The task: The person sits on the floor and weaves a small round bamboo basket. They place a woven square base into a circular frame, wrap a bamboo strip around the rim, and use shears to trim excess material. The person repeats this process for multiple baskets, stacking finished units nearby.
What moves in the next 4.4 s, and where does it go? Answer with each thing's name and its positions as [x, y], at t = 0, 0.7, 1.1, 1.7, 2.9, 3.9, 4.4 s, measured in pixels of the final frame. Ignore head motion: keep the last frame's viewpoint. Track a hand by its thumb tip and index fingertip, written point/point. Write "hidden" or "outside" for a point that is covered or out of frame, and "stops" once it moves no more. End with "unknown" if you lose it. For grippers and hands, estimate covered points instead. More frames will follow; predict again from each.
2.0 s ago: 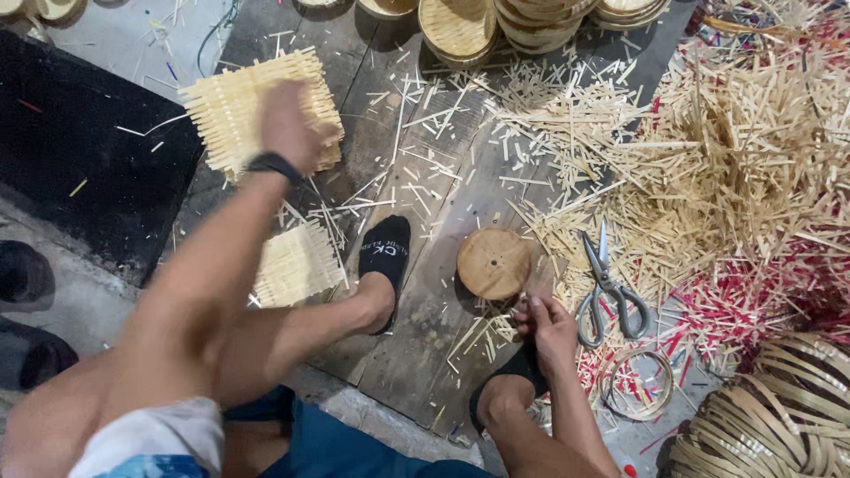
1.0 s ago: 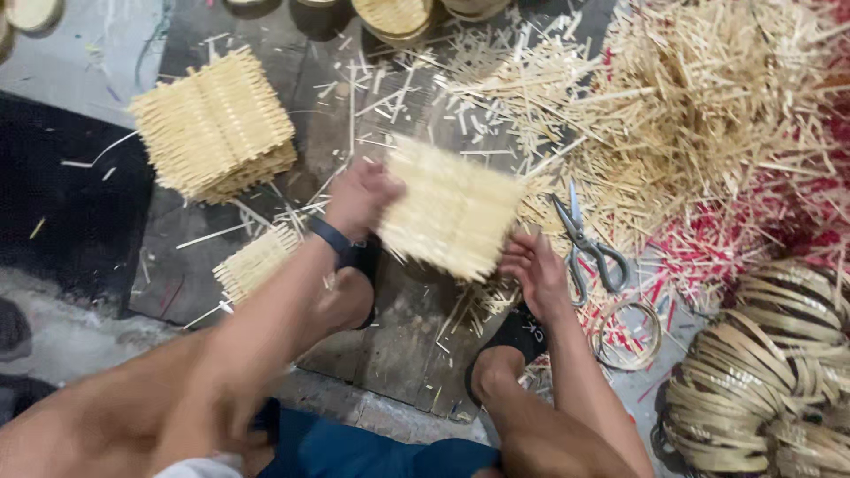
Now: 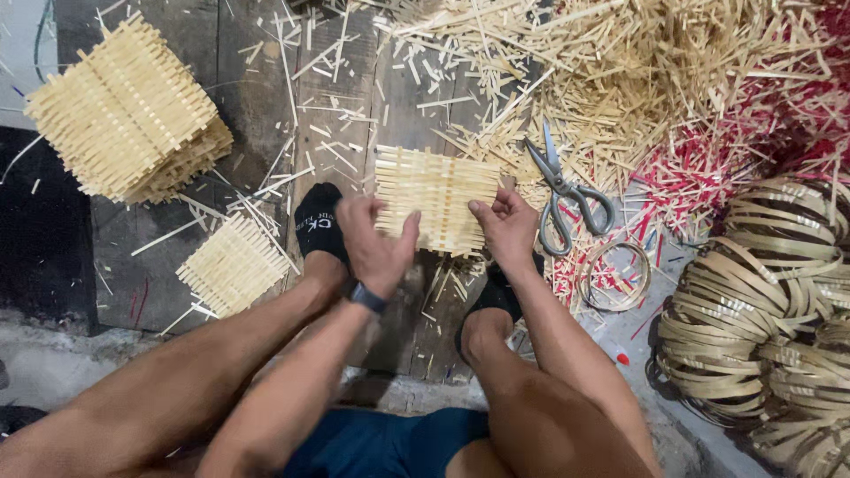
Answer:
thin bamboo rim ring: [615, 276] [615, 276] [609, 279] [644, 253] [452, 228] [439, 187] [442, 201]
left hand: [409, 216]/[377, 203] [405, 246]/[406, 245] [429, 274]/[430, 280] [592, 280]/[598, 248] [429, 135]/[461, 171] [409, 141]/[413, 157] [408, 187]/[404, 174]
right hand: [475, 205]/[484, 191] [537, 226]/[551, 218] [628, 274]/[643, 268] [634, 262]/[638, 259] [479, 176]/[487, 159] [495, 179]/[491, 184] [484, 196]/[494, 190]

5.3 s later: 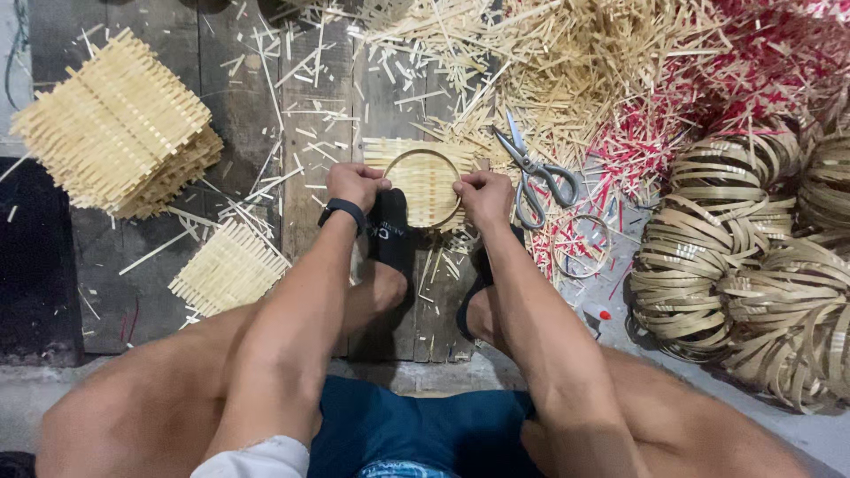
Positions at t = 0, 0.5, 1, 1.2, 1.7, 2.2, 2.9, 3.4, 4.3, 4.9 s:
woven bamboo mat (basket base): [422, 185] [422, 185] [431, 188] [432, 188] [427, 193] [434, 168] [435, 175] [446, 174] [456, 181] [460, 179]
round wooden mold with block handle: hidden hidden hidden hidden hidden [422, 197] [428, 200] [437, 201] [447, 198] [452, 197]
metal shears: [529, 166] [529, 166] [529, 166] [529, 166] [529, 166] [529, 166] [516, 179] [520, 215] [507, 197] [495, 190]
thin bamboo rim ring: [422, 189] [423, 191] [430, 197] [432, 200] [430, 207] [427, 181] [420, 193] [430, 193] [443, 197] [445, 195]
left hand: [389, 182]/[380, 175] [389, 181]/[380, 179] [426, 154]/[423, 154] [428, 158]/[421, 157] [426, 156]/[417, 167] [427, 172]/[427, 154] [443, 211]/[427, 173] [443, 221]/[438, 174] [448, 221]/[445, 175] [450, 219]/[445, 176]
right hand: [457, 185]/[464, 180] [455, 186]/[460, 180] [421, 228]/[416, 245] [422, 232]/[417, 249] [448, 182]/[451, 186] [558, 127]/[575, 128] [529, 216]/[543, 190] [520, 232]/[540, 224] [523, 205]/[537, 197] [511, 208]/[531, 192]

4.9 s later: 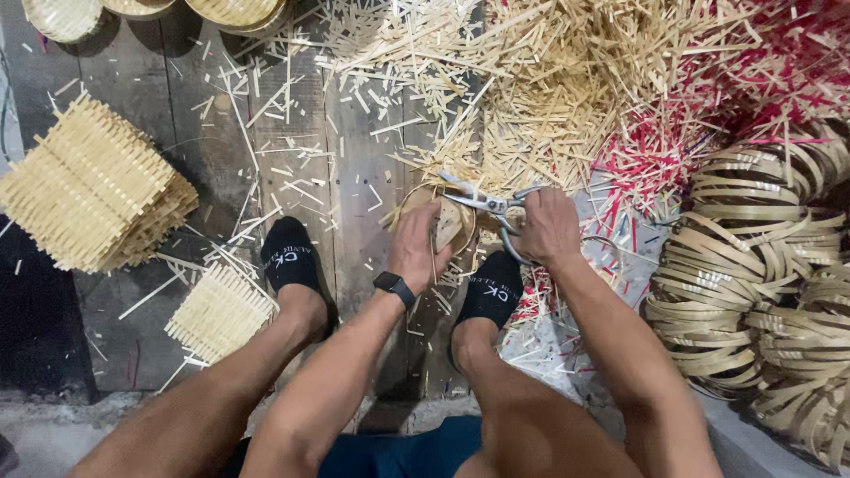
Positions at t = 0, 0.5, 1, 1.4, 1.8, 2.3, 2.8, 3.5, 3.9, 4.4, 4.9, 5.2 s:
woven bamboo mat (basket base): [437, 220] [435, 220] [434, 217] [432, 216] [434, 222] [435, 227] [441, 233] [441, 244] [440, 224] [442, 220] [452, 219] [451, 214]
round wooden mold with block handle: [445, 223] [440, 224] [437, 221] [431, 220] [439, 225] [443, 230] [441, 237] [441, 244] [438, 222] [445, 219] [465, 241] [465, 237]
metal shears: [497, 206] [498, 208] [504, 207] [501, 206] [493, 205] [498, 207] [549, 177] stops
thin bamboo rim ring: [437, 220] [435, 220] [434, 217] [432, 216] [434, 222] [435, 227] [441, 233] [441, 244] [440, 224] [442, 220] [452, 219] [451, 214]
left hand: [444, 245]/[436, 202] [429, 247]/[444, 213] [435, 249]/[432, 204] [444, 248]/[439, 197] [434, 248]/[441, 202] [446, 250]/[451, 211] [432, 216]/[413, 192] [428, 214]/[423, 209] [412, 236]/[418, 233] [414, 232]/[412, 221] [449, 214]/[448, 201] [438, 201]/[441, 203]
right hand: [515, 226]/[537, 207] [519, 222]/[536, 208] [520, 221]/[541, 208] [518, 220]/[540, 207] [518, 219]/[532, 202] [520, 221]/[541, 207] [538, 211]/[559, 198] [469, 222]/[473, 224] [467, 243]/[468, 250] [471, 234]/[469, 245] [452, 249]/[467, 240] [460, 248]/[471, 236]

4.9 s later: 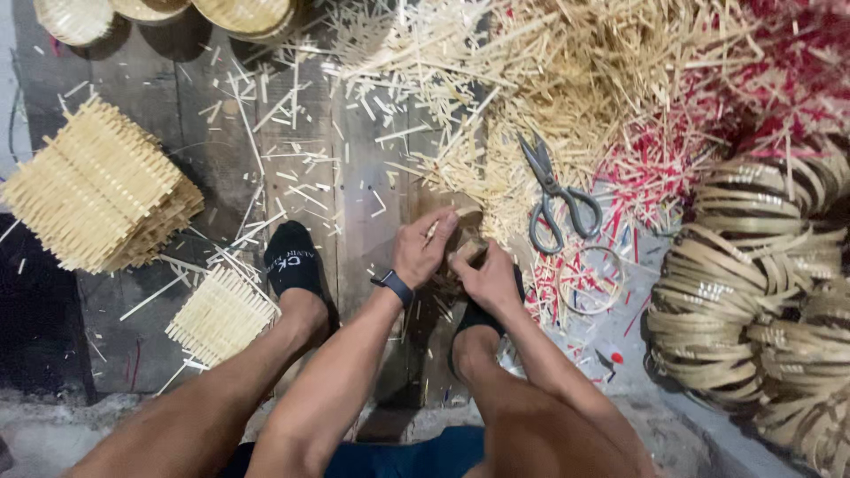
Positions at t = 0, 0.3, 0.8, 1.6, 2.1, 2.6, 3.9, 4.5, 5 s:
woven bamboo mat (basket base): [454, 226] [451, 221] [296, 90] outside stops
woven bamboo mat (basket base): [92, 182] [92, 182] [92, 182] [92, 182] [100, 170] [195, 155] [414, 231] [413, 239] [413, 239]
woven bamboo mat: hidden hidden hidden hidden hidden [157, 154] [201, 168] stops
round wooden mold with block handle: [466, 248] [466, 244] [490, 253] [438, 226] [437, 220] [437, 220] hidden hidden hidden
thin bamboo rim ring: [454, 226] [451, 221] [296, 90] outside stops
thin bamboo rim ring: [591, 280] [591, 280] [591, 280] [591, 280] [591, 280] [591, 280] [591, 280] [590, 280] [511, 278]
left hand: [451, 221]/[450, 208] [440, 208]/[443, 210] [245, 72]/[270, 71] [400, 210]/[387, 194] [171, 206]/[145, 192] [267, 190]/[254, 175] [385, 229]/[366, 212] [378, 238]/[357, 219] [469, 199]/[475, 209]
right hand: [454, 256]/[468, 247] [461, 255]/[473, 243] [505, 261]/[499, 237] [467, 233]/[470, 224] [481, 237]/[474, 244] [479, 235]/[473, 239] [464, 229]/[473, 219] [559, 292]/[564, 293] [556, 279]/[573, 235]

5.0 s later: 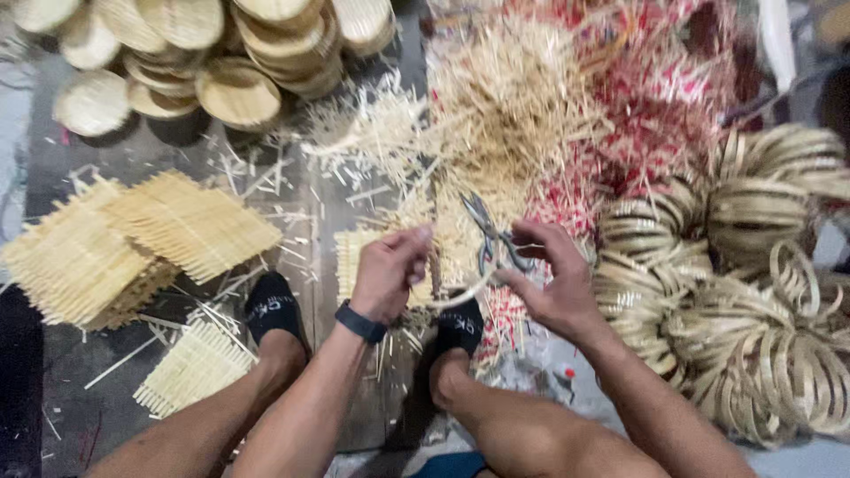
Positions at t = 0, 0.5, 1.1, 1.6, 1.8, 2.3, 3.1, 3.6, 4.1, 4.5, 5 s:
thin bamboo rim ring: [462, 272] [424, 345] [384, 246] [384, 263] [386, 264] [387, 257] [389, 265] stops
left hand: [425, 230]/[431, 239] [387, 210]/[398, 274] [345, 205]/[364, 218] [361, 212]/[354, 228] [358, 215]/[351, 231] [354, 229]/[356, 232] [359, 263]/[352, 257] [361, 266]/[352, 260] [361, 268]/[354, 261] [394, 235]/[393, 232] [390, 234]/[388, 234]
right hand: [498, 275]/[505, 241] [413, 277]/[407, 265] [410, 211]/[405, 210] [428, 209]/[442, 239] [424, 213]/[438, 241] [428, 248]/[430, 243] [425, 257]/[431, 252] [426, 257]/[431, 253] [426, 258]/[431, 253] [397, 301]/[395, 318] [415, 277]/[417, 290]

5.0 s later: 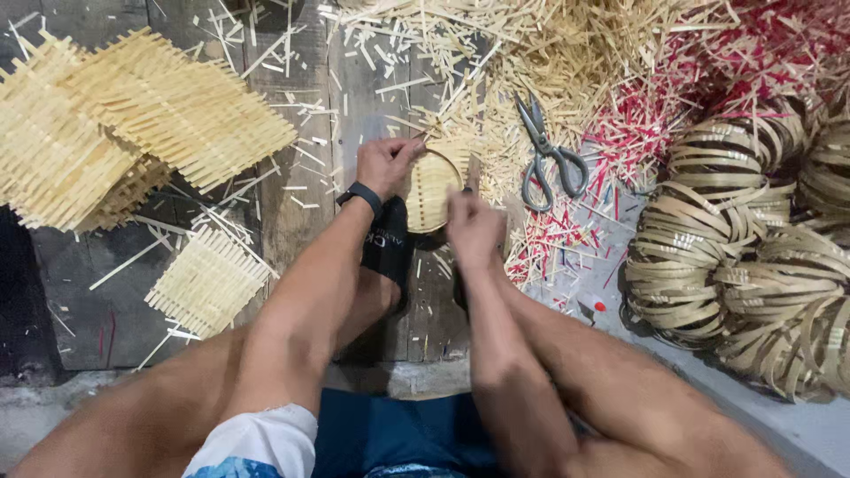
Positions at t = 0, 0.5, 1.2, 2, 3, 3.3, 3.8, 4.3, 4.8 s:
woven bamboo mat (basket base): [430, 187] [425, 186] [414, 191] [454, 164] [449, 172] stops
round wooden mold with block handle: hidden hidden hidden [427, 145] [438, 191] [438, 188] [442, 193] [444, 195] [436, 189]
metal shears: [543, 149] [543, 149] [543, 149] [543, 149] [513, 193] [488, 183] [499, 183] stops
thin bamboo rim ring: [428, 190] [425, 195] [413, 197] [434, 148] [430, 184] stops
left hand: [422, 144]/[418, 142] [422, 146]/[417, 156] [386, 169]/[386, 177] [420, 172]/[428, 157] [451, 210]/[439, 168] [456, 203]/[425, 168] [448, 211]/[433, 167] [435, 218]/[451, 171] [446, 219]/[457, 180]
right hand: [446, 196]/[446, 210] [450, 167]/[459, 185] [394, 145]/[418, 158] [632, 189]/[636, 181] [516, 212]/[538, 198] [503, 201]/[522, 193] [514, 197]/[526, 187] [518, 196]/[530, 186] [510, 198]/[533, 185]

